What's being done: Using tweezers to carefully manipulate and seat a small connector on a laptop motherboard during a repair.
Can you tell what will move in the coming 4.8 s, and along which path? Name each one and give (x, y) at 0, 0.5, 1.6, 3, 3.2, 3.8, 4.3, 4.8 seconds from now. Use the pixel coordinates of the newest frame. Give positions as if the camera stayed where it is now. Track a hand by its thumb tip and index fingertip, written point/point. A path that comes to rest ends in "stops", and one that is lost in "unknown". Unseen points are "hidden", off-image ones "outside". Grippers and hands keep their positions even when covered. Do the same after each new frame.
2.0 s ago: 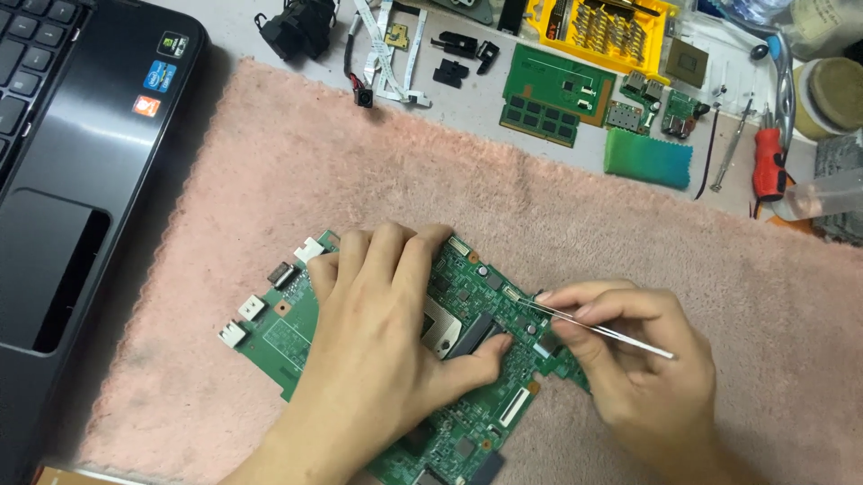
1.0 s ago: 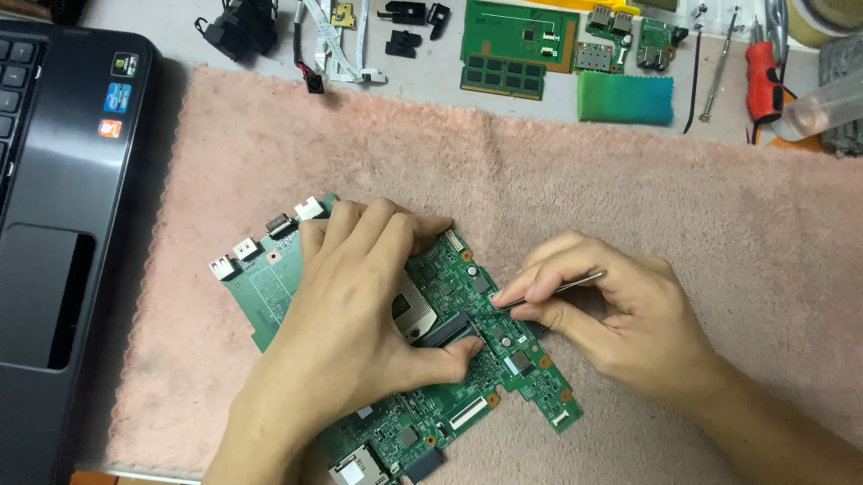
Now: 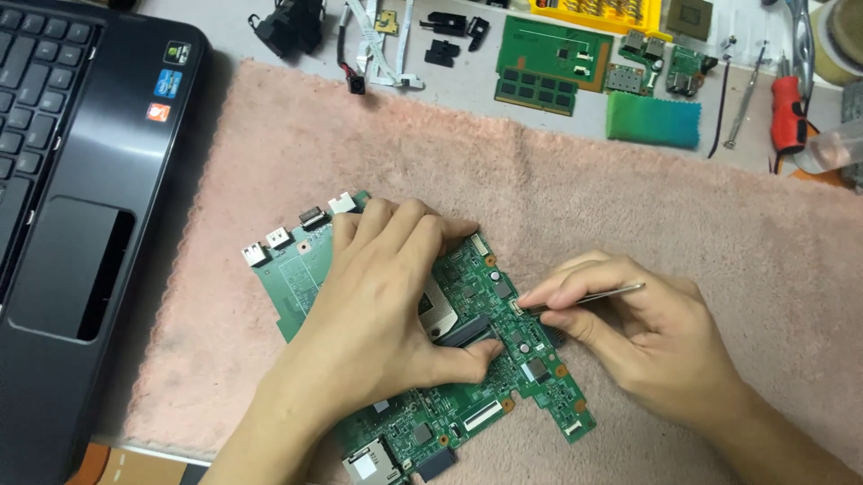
metal tweezers: (583, 299) (579, 299) (586, 332) (601, 321) (599, 286) (576, 320) (574, 320) (594, 316)
left hand: (496, 361)/(465, 239) (494, 359)/(462, 242) (510, 337)/(456, 227) (511, 337)/(459, 230) (509, 345)/(467, 230) (500, 384)/(494, 250) stops
right hand: (544, 317)/(551, 307) (547, 307)/(551, 308) (534, 318)/(553, 322) (550, 327)/(571, 320) (567, 304)/(599, 282) (542, 337)/(558, 323) (540, 337)/(558, 326) (550, 332)/(580, 324)

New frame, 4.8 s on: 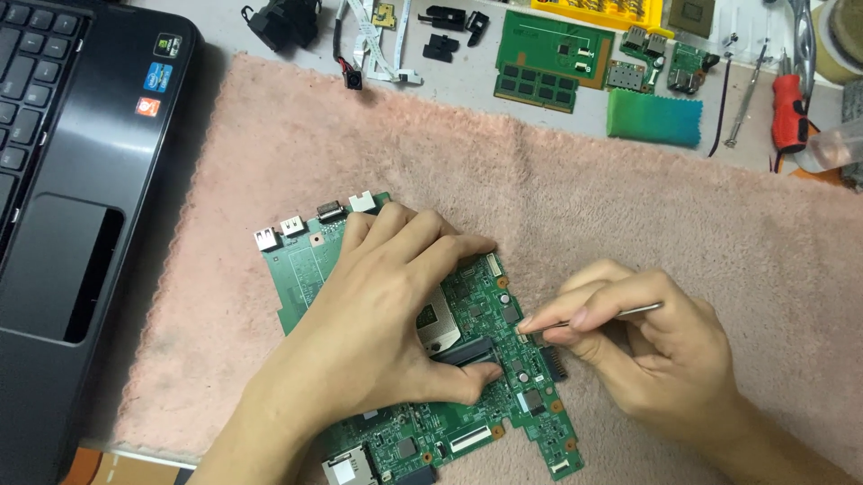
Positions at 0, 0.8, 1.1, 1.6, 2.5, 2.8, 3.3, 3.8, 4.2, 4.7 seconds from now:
metal tweezers: (596, 318) (573, 338) (572, 343) (599, 284) (569, 348) (569, 349) (573, 348) (570, 351) (590, 349) (594, 347)
left hand: (498, 386)/(492, 252) (497, 386)/(490, 252) (497, 384)/(491, 252) (494, 387)/(494, 251) (482, 399)/(490, 259) (479, 398)/(492, 260) (480, 399)/(490, 257) (476, 399)/(488, 259) (479, 400)/(487, 258) (485, 394)/(486, 256)
right hand: (551, 334)/(582, 326) (537, 350)/(552, 340) (537, 349)/(550, 348) (566, 309)/(588, 290) (529, 355)/(532, 355) (529, 358)/(531, 355) (527, 359)/(535, 355) (527, 359)/(537, 354) (539, 358)/(553, 351) (531, 347)/(546, 343)

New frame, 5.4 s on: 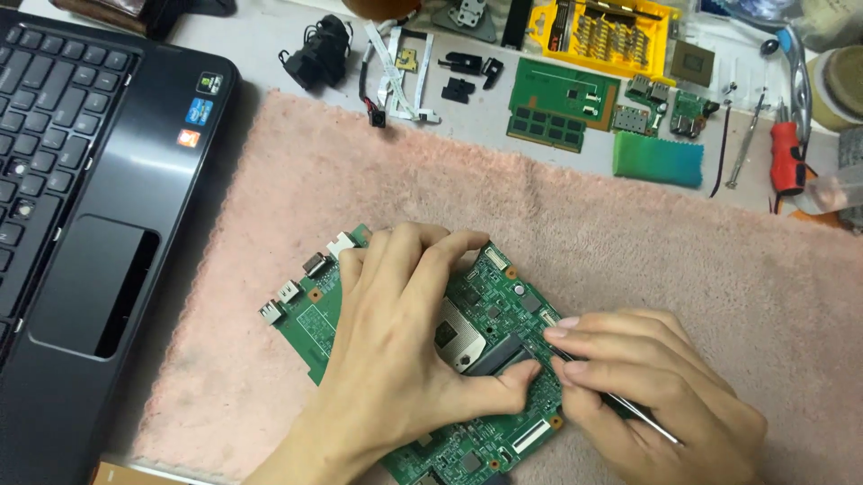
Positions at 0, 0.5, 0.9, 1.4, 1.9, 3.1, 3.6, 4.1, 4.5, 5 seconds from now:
metal tweezers: (616, 396) (610, 397) (603, 398) (606, 390) (598, 385) (597, 383) (594, 381) (653, 319) (609, 344) (598, 345)
left hand: (542, 374)/(484, 245) (534, 375)/(479, 240) (532, 369)/(484, 228) (530, 371)/(484, 231) (531, 368)/(485, 231) (528, 369)/(484, 230) (529, 368)/(484, 231) (532, 378)/(492, 240) (528, 403)/(510, 265) (528, 403)/(510, 265)
right hand: (552, 359)/(570, 365) (551, 361)/(556, 361) (550, 350)/(553, 362) (547, 348)/(551, 359) (547, 351)/(550, 356) (547, 348)/(557, 354) (544, 349)/(554, 354) (607, 326)/(671, 295) (567, 357)/(602, 318) (561, 358)/(587, 326)

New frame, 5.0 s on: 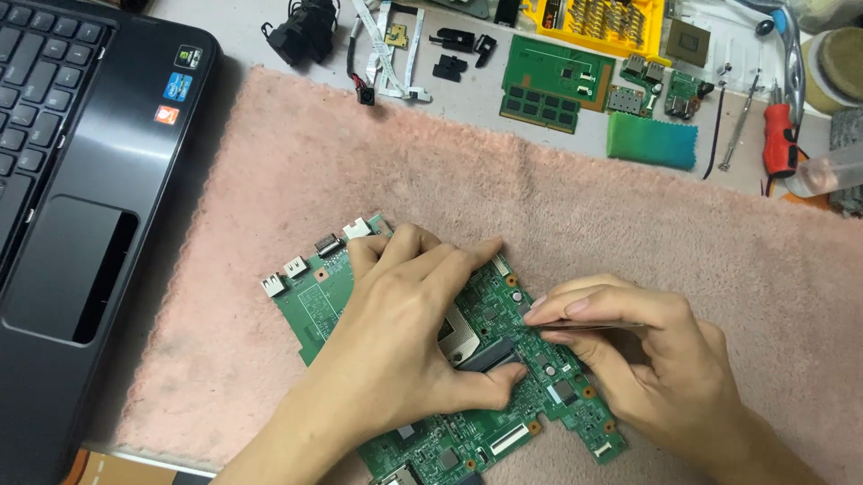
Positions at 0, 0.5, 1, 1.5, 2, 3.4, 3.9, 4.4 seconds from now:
metal tweezers: (588, 326) (583, 334) (578, 338) (578, 335) (579, 334) (603, 317) (601, 313) (593, 320)
right hand: (551, 340)/(578, 307) (550, 342)/(568, 316) (545, 343)/(555, 321) (544, 339)/(551, 314) (539, 339)/(554, 310) (567, 319)/(601, 306) (567, 323)/(588, 294) (561, 319)/(591, 315)

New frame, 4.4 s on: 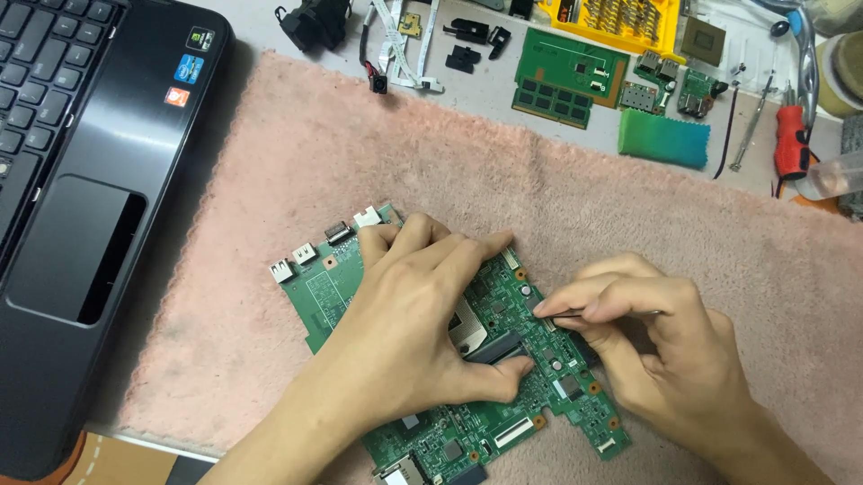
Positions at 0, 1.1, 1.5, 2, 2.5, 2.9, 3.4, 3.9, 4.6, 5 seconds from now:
metal tweezers: (604, 314) (632, 309) (637, 307) (634, 309) (635, 310) (637, 311) (645, 315) (606, 331) (600, 319) (600, 304)
right hand: (570, 313)/(602, 309) (605, 313)/(650, 309) (604, 313)/(648, 308) (609, 310)/(642, 309) (602, 319)/(639, 313) (605, 318)/(643, 312) (604, 321)/(648, 310) (566, 327)/(575, 323) (570, 316)/(575, 317) (569, 313)/(574, 308)

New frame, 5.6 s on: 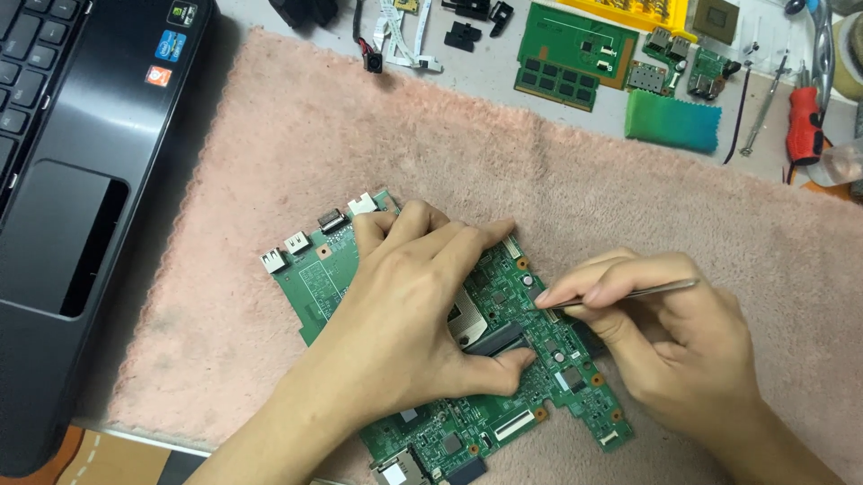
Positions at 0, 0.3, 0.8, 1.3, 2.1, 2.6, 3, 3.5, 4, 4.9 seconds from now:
right hand: (585, 298)/(600, 300) (571, 304)/(587, 301) (575, 300)/(585, 304) (576, 300)/(587, 302) (573, 307)/(585, 309) stops

